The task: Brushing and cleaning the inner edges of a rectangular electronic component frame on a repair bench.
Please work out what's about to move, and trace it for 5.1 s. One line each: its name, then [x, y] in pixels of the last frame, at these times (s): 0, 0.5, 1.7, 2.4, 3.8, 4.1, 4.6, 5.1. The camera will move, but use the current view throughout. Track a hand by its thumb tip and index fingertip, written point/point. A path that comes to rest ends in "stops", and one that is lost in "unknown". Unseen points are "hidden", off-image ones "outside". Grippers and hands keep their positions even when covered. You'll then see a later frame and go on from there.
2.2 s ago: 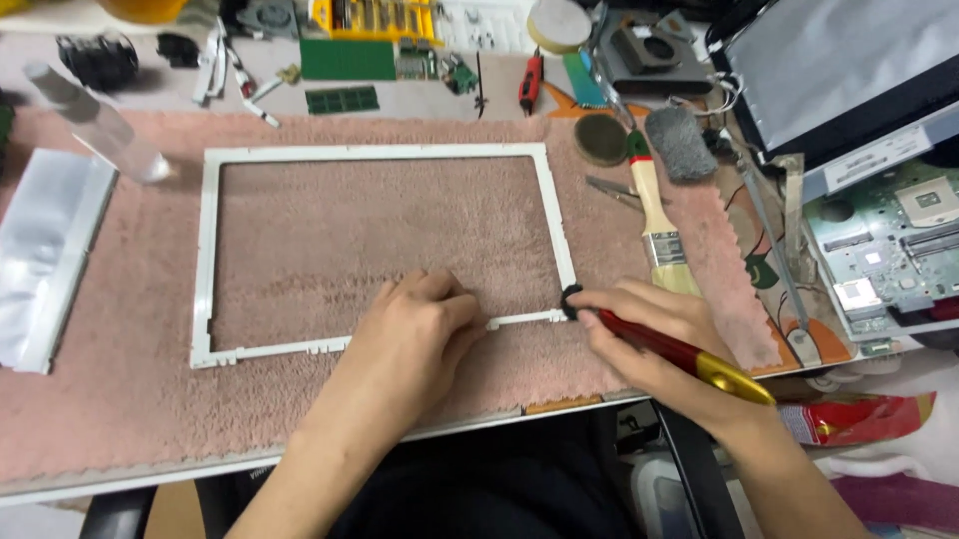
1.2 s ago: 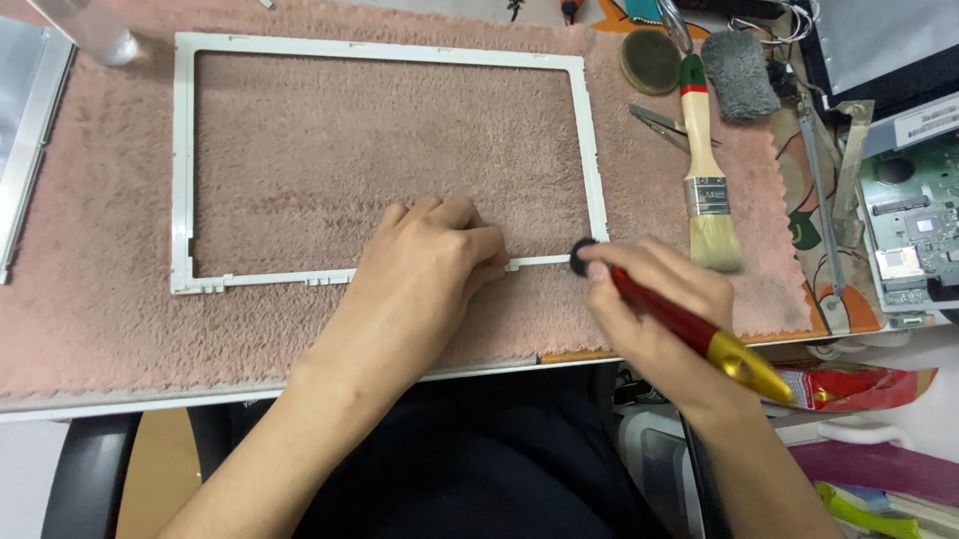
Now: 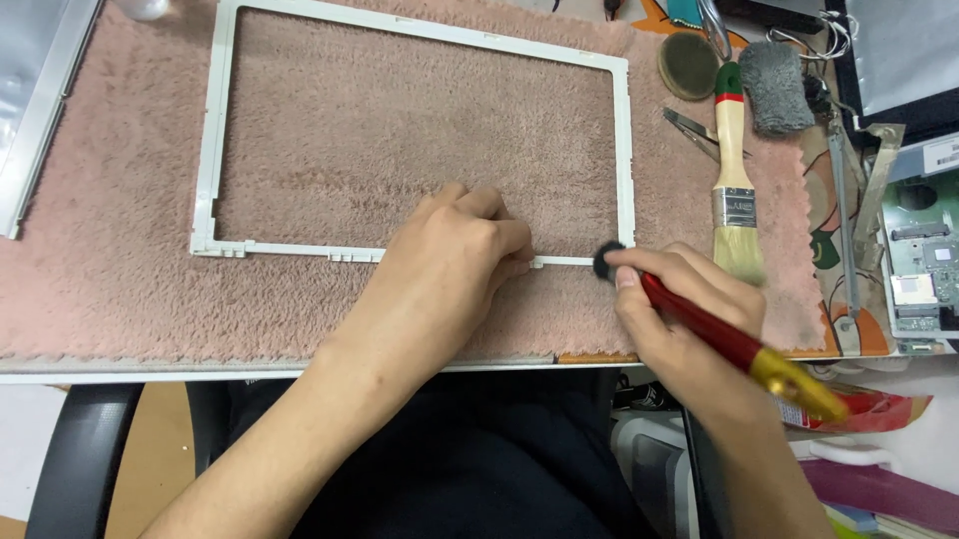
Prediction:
red and gold handled brush with black bristles: [713, 331] [738, 326] [693, 313] [663, 319] [611, 278] [599, 245] [601, 230] [602, 214]
left hand: [525, 256]/[508, 273] [524, 256]/[507, 274] [527, 260]/[509, 274] [525, 265]/[516, 266] [493, 255]/[476, 265] [494, 251]/[492, 251] [494, 253]/[493, 255] [481, 260]/[490, 255]
right hand: [626, 267]/[607, 259] [636, 271]/[621, 263] [605, 260]/[590, 257] [585, 264]/[572, 251] [547, 261]/[535, 249] [548, 247]/[536, 236] [550, 242]/[537, 247] [535, 240]/[532, 253]

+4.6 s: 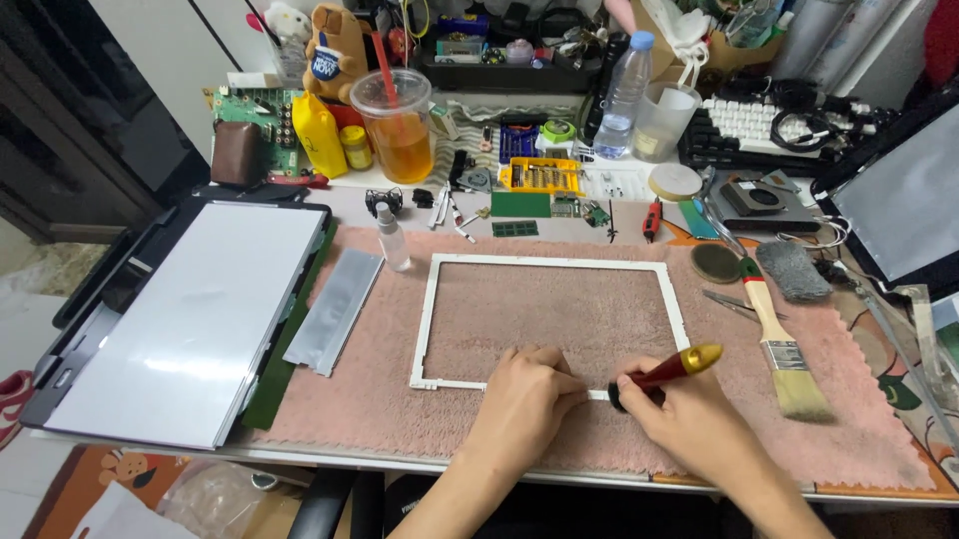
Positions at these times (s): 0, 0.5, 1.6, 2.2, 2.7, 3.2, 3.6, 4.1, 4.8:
red and gold handled brush with black bristles: [661, 373] [658, 360] [630, 366] [619, 359] [609, 363] [622, 373] [749, 401] [747, 420] [735, 422]
left hand: [585, 392]/[586, 395] [577, 398]/[584, 394] [565, 393]/[573, 396] [554, 392]/[563, 367] [551, 392]/[557, 370] [552, 394]/[557, 372] [554, 395]/[561, 369] [573, 402]/[573, 386] [572, 391]/[566, 392]
right hand: [624, 381]/[617, 388] [612, 380]/[614, 392] [587, 379]/[591, 392] [571, 372]/[575, 382] [580, 381]/[589, 407] [590, 391]/[587, 405] [671, 391]/[656, 375] [677, 420]/[667, 383] [650, 413]/[643, 385]

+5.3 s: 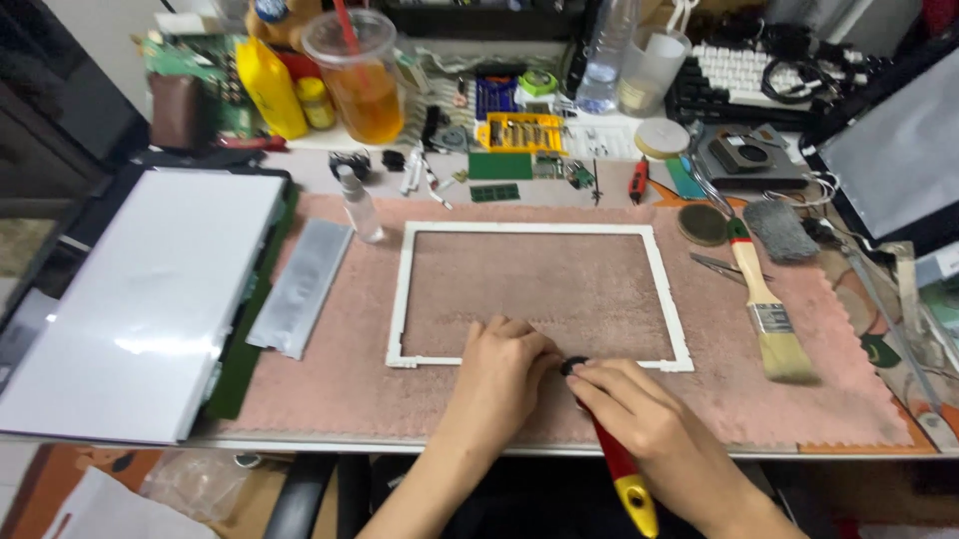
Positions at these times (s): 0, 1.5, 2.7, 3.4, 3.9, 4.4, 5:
red and gold handled brush with black bristles: [611, 445] [632, 398] [640, 357] [654, 353] [647, 353] [622, 295] [595, 296]
right hand: [596, 410]/[571, 377] [598, 398]/[582, 377] [612, 370]/[598, 364] [620, 374]/[609, 363] [621, 377]/[610, 367] [606, 352]/[603, 339] [578, 350]/[575, 335]

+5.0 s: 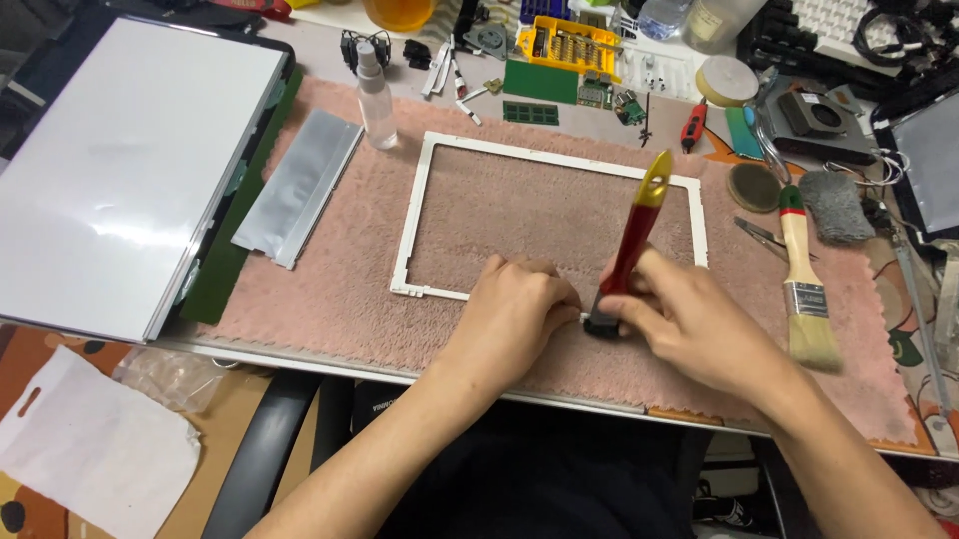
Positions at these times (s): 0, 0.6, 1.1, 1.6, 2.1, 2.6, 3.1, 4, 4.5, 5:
red and gold handled brush with black bristles: [632, 247] [623, 266] [781, 281] [749, 321] [659, 300] [663, 291] [591, 288] [673, 283] [568, 281] [573, 294]
left hand: [578, 309]/[574, 312] [574, 304]/[574, 311] [580, 307]/[576, 309] [536, 316]/[535, 298] [457, 308]/[459, 266] [425, 304]/[412, 238] [443, 302]/[424, 222] [439, 304]/[417, 231] [431, 303]/[417, 233] [427, 299]/[414, 230]
right hand: [602, 303]/[600, 286] [606, 315]/[607, 309] [692, 306]/[713, 283] [664, 315]/[670, 292] [600, 316]/[601, 302] [592, 311]/[592, 306] [537, 313]/[526, 295] [601, 312]/[597, 299] [513, 306]/[505, 299] [517, 315]/[507, 303]

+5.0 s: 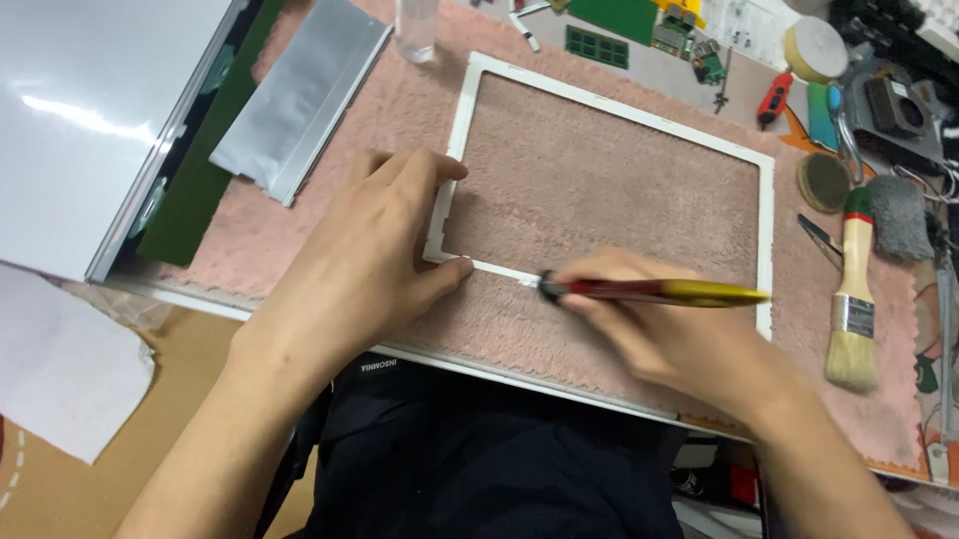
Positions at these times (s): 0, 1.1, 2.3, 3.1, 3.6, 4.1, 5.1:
red and gold handled brush with black bristles: [641, 290] [586, 277] [598, 233] [616, 245] [619, 270] [644, 255] [495, 269]
left hand: [460, 270]/[454, 181] [482, 250]/[481, 254] [482, 246]/[480, 254] [490, 250]/[485, 255] [485, 256]/[484, 256] [488, 251]/[481, 260] [418, 273]/[459, 141]
right hand: [570, 306]/[554, 287] [536, 304]/[532, 293] [543, 283]/[533, 271] [559, 283]/[548, 265] [572, 295]/[558, 290] [595, 289]/[577, 277] [488, 290]/[490, 285]

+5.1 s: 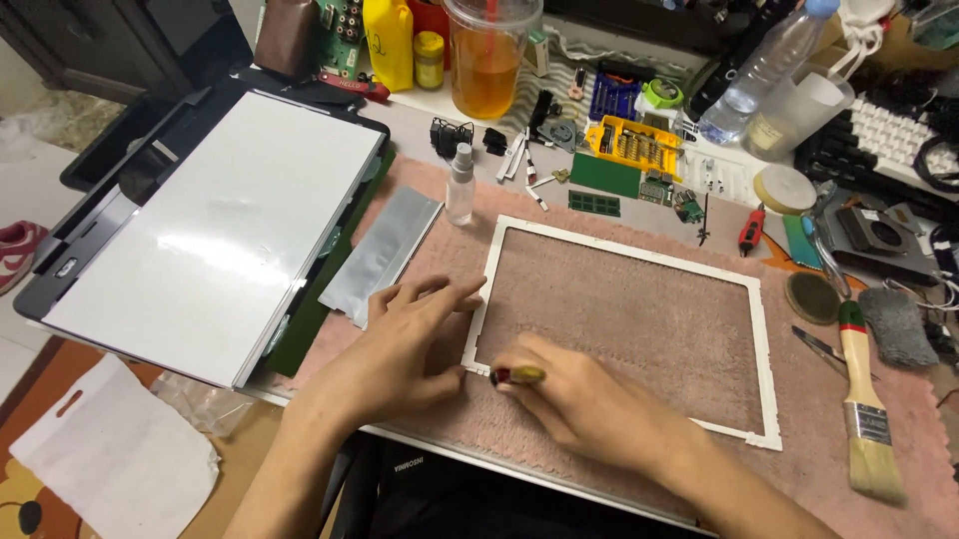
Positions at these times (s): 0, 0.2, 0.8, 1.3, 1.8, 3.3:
red and gold handled brush with black bristles: [512, 374] [528, 373] [466, 367] [493, 368] [532, 299] [480, 287]
left hand: [455, 378]/[486, 280] [450, 379]/[481, 281] [450, 370]/[483, 275] [431, 358]/[482, 277] [448, 370]/[473, 287] [442, 375]/[474, 278]
right hand: [508, 391]/[509, 387] [510, 392]/[508, 388] [461, 380]/[453, 375] [481, 381]/[472, 378] [494, 355]/[479, 332] [455, 342]/[457, 348]

